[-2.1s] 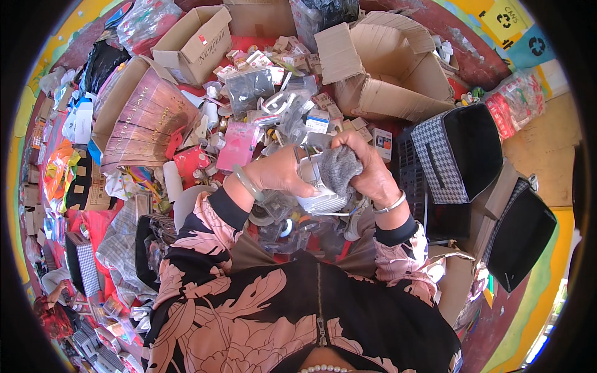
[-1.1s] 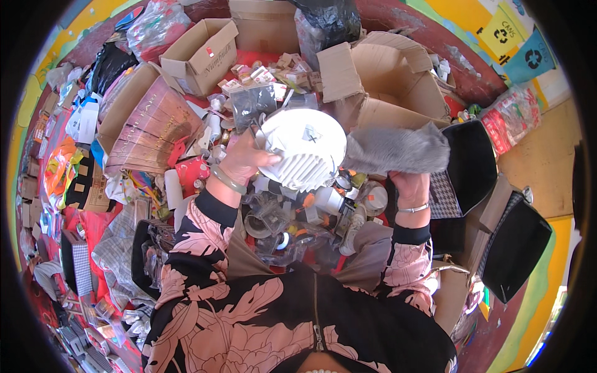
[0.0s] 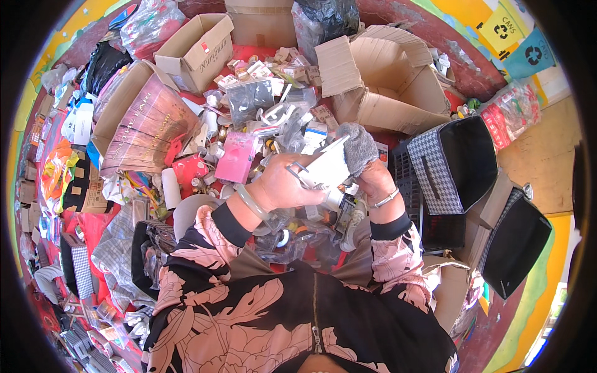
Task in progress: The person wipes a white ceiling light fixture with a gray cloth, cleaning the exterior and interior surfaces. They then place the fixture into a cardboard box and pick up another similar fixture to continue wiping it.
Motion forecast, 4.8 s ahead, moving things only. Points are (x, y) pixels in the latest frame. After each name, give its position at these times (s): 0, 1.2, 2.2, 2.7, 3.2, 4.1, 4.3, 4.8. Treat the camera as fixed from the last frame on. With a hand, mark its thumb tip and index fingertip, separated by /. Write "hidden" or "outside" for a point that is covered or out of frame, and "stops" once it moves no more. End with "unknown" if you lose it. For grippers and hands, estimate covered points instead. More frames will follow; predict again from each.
white round ceiling light fixture: (325, 166) (308, 199) (301, 139) (279, 98) (285, 106) (322, 122) (320, 121) (306, 122)
gray cloth: (358, 147) (338, 174) (321, 152) (305, 181) (374, 176) (381, 152) (370, 154) (383, 140)
left hand: (324, 192)/(326, 164) (319, 196)/(334, 166) (285, 127)/(302, 120) (233, 93)/(256, 79) (233, 102)/(259, 86) (275, 128)/(298, 109) (275, 125)/(298, 108) (263, 125)/(280, 104)
right hand: (347, 142)/(340, 134) (327, 201)/(320, 178) (322, 150)/(345, 112) (336, 158)/(323, 143) (363, 142)/(365, 130) (383, 148)/(371, 132) (379, 140)/(372, 123) (367, 132)/(369, 127)

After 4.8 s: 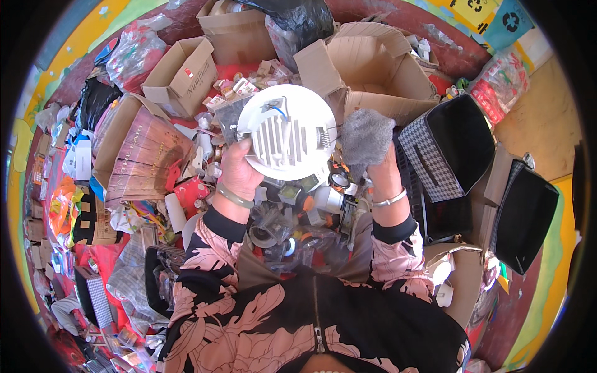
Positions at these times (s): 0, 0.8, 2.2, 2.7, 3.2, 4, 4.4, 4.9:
white round ceiling light fixture: (286, 132) (298, 141) (292, 137) (270, 125) (279, 121) (286, 128) (304, 167) (305, 190)
gray cloth: (367, 137) (358, 144) (364, 137) (297, 162) (308, 167) (322, 152) (367, 137) (333, 163)
left hand: (245, 141)/(260, 118) (263, 148)/(275, 123) (257, 124)/(270, 119) (242, 123)/(269, 112) (253, 123)/(275, 113) (297, 150)/(292, 126) (291, 186)/(301, 153) (304, 191)/(305, 166)
right hand: (350, 132)/(351, 126) (346, 137)/(344, 125) (355, 137)/(355, 101) (273, 183)/(281, 148) (286, 155)/(317, 124) (309, 161)/(310, 120) (342, 147)/(341, 127) (321, 167)/(319, 156)

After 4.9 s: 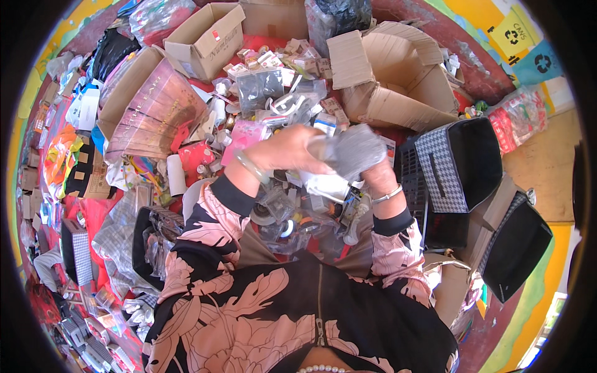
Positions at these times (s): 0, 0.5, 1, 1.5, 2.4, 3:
white round ceiling light fixture: (326, 173) (338, 150) (332, 137) (322, 174) (337, 170) (330, 137)
gray cloth: (353, 152) (392, 154) (387, 146) (358, 160) (382, 135) (351, 172)
left hand: (326, 174)/(329, 149) (324, 147)/(330, 127) (320, 135)/(329, 119) (322, 178)/(323, 162) (334, 144)/(332, 156) (319, 126)/(320, 132)
right hand: (340, 153)/(340, 142) (364, 144)/(369, 132) (385, 130)/(377, 126) (356, 167)/(351, 153) (412, 129)/(401, 118) (360, 142)/(370, 123)

